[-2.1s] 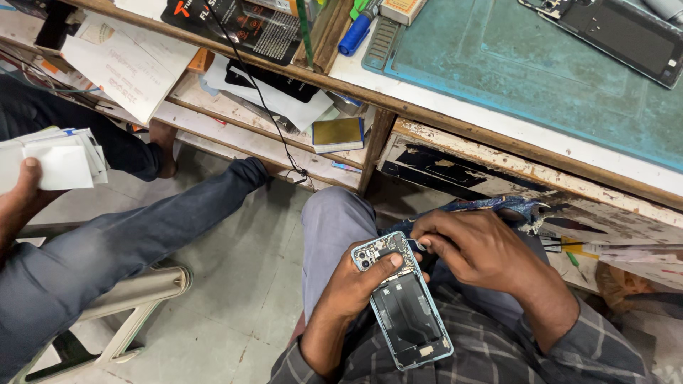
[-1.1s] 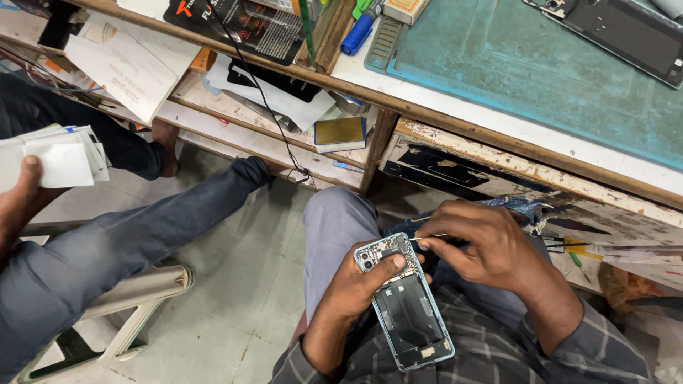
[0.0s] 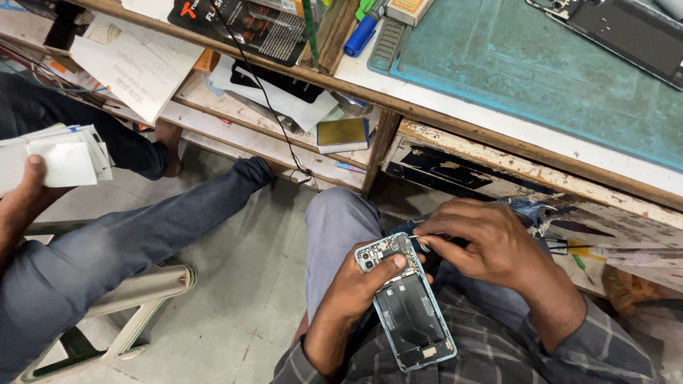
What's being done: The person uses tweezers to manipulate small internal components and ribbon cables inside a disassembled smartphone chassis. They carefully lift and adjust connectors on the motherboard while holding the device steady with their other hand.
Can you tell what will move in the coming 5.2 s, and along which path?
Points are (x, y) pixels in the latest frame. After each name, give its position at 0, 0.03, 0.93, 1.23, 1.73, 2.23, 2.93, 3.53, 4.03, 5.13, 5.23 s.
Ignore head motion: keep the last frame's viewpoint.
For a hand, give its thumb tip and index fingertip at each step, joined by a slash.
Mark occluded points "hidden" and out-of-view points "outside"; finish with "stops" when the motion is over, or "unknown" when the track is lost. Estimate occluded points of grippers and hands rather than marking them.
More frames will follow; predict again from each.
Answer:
opened light-blue smartphone chassis: (406, 301) (406, 301) (404, 300) (394, 296) (398, 304) (402, 296) (400, 288) (432, 295) (442, 344) outside outside
metal tweezers: (438, 237) (438, 237) (438, 236) (430, 237) (457, 250) (558, 288) hidden hidden hidden (614, 352) (630, 362)
left hand: (403, 257)/(416, 254) (402, 257)/(415, 253) (403, 259)/(419, 249) (399, 254)/(414, 250) (410, 262)/(423, 252) (416, 254)/(426, 244) (405, 255)/(416, 251) (447, 251)/(452, 241) (452, 297)/(460, 282) (509, 373)/(524, 345) (503, 367)/(518, 340)
right hand: (426, 244)/(422, 231) (426, 244)/(422, 231) (429, 244)/(424, 228) (434, 240)/(422, 228) (438, 254)/(439, 242) (558, 304)/(556, 283) (628, 369)/(627, 369) (637, 348)/(639, 338) (616, 343)/(605, 327) (598, 354)/(591, 321) (617, 368)/(608, 318)

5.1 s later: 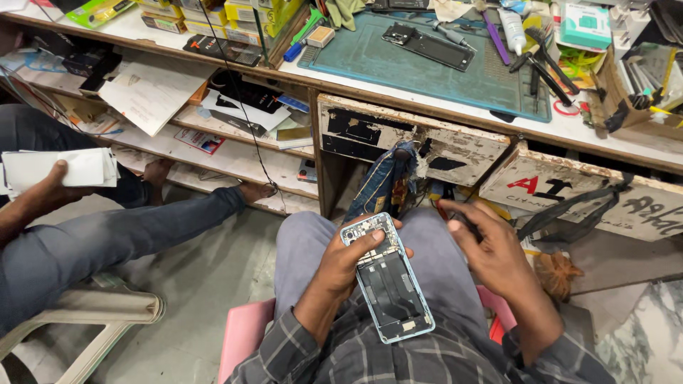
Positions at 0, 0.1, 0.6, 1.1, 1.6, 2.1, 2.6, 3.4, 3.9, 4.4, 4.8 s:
opened light-blue smartphone chassis: (387, 277) (385, 276) (387, 275) (391, 271) (391, 270) (395, 267) stops
metal tweezers: (463, 222) (465, 218) (547, 221) (467, 258) (458, 256) (459, 259) (452, 265) (462, 249) (459, 251) (461, 258) (456, 259)
right hand: (451, 224)/(448, 208) (457, 223)/(448, 196) (495, 215)/(486, 176) (430, 247)/(426, 226) (421, 240)/(419, 227) (418, 242)/(419, 222) (412, 242)/(414, 223) (430, 236)/(428, 220) (425, 237)/(423, 222) (419, 240)/(421, 224) (415, 239)/(418, 222)

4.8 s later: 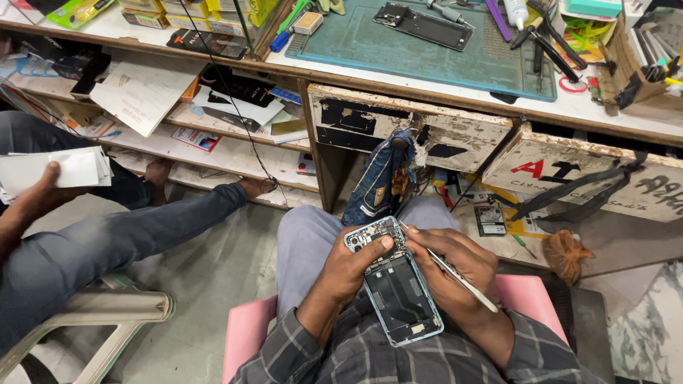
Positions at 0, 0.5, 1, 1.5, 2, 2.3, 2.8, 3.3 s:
right hand: (410, 249)/(413, 231) (417, 249)/(419, 229) (431, 247)/(428, 237) (420, 244)/(420, 234) (415, 246)/(417, 232) stops

